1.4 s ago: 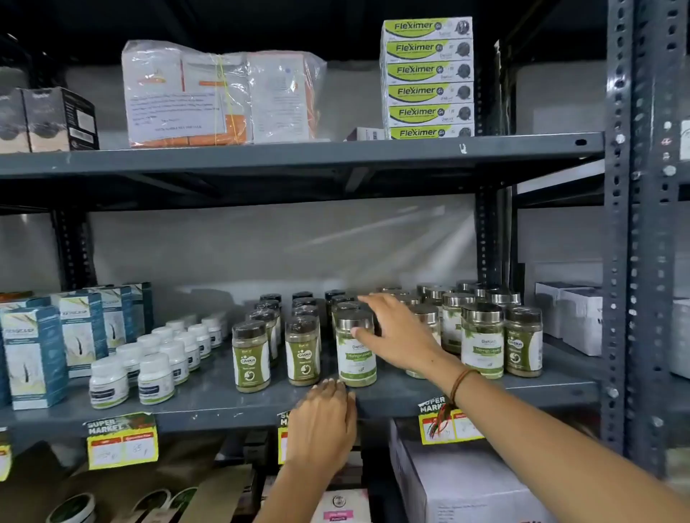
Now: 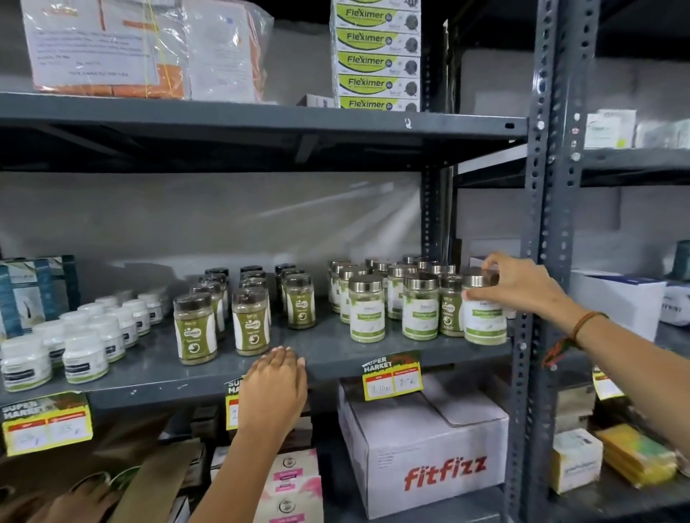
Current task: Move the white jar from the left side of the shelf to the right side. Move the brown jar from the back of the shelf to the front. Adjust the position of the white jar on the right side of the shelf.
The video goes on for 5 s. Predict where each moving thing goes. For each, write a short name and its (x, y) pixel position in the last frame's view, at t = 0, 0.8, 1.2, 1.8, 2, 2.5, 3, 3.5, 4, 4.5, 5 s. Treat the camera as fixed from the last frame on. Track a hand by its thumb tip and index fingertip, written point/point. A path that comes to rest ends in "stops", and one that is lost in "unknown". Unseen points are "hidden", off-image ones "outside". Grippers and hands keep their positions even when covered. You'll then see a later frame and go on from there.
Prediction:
white-labelled jar with silver lid: (485, 308) (486, 304) (484, 298) (484, 298) (484, 298) (484, 298) (484, 298) (484, 298) (484, 298) (487, 305) (471, 301)
brown jar with olive label and dark lid: (453, 306) (453, 306) (453, 306) (451, 287) (446, 259) (336, 253) (307, 314) stops
right hand: (461, 295)/(482, 271) (465, 293)/(491, 278) (451, 281)/(458, 250) (449, 294)/(442, 266) (450, 266)/(440, 236) (341, 261)/(330, 226) (313, 310)/(295, 283) (302, 305)/(289, 265) (415, 257)/(414, 246) (462, 284)/(479, 278) (450, 286)/(457, 273)

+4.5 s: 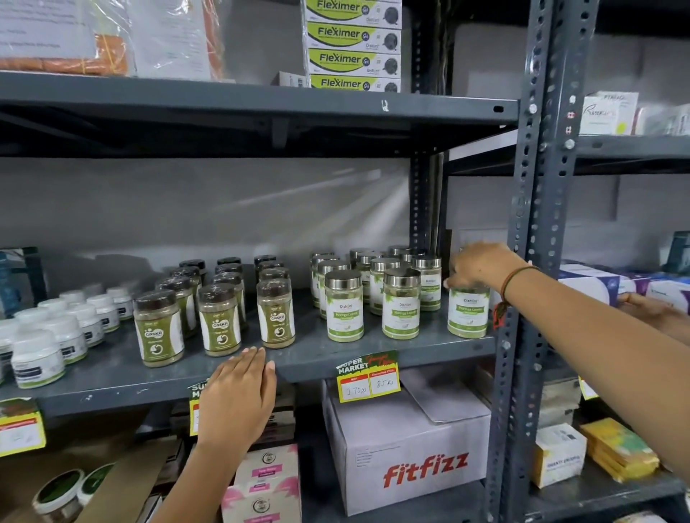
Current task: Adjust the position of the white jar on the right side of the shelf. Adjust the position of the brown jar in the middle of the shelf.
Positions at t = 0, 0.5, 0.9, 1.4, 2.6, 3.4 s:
white-labelled jar with silver lid: (468, 305) (452, 300) stops
right hand: (445, 281)/(464, 274) (432, 283)/(441, 268) (433, 285)/(440, 268) (393, 277)/(403, 262) (263, 306)/(263, 269) (260, 311)/(267, 273)

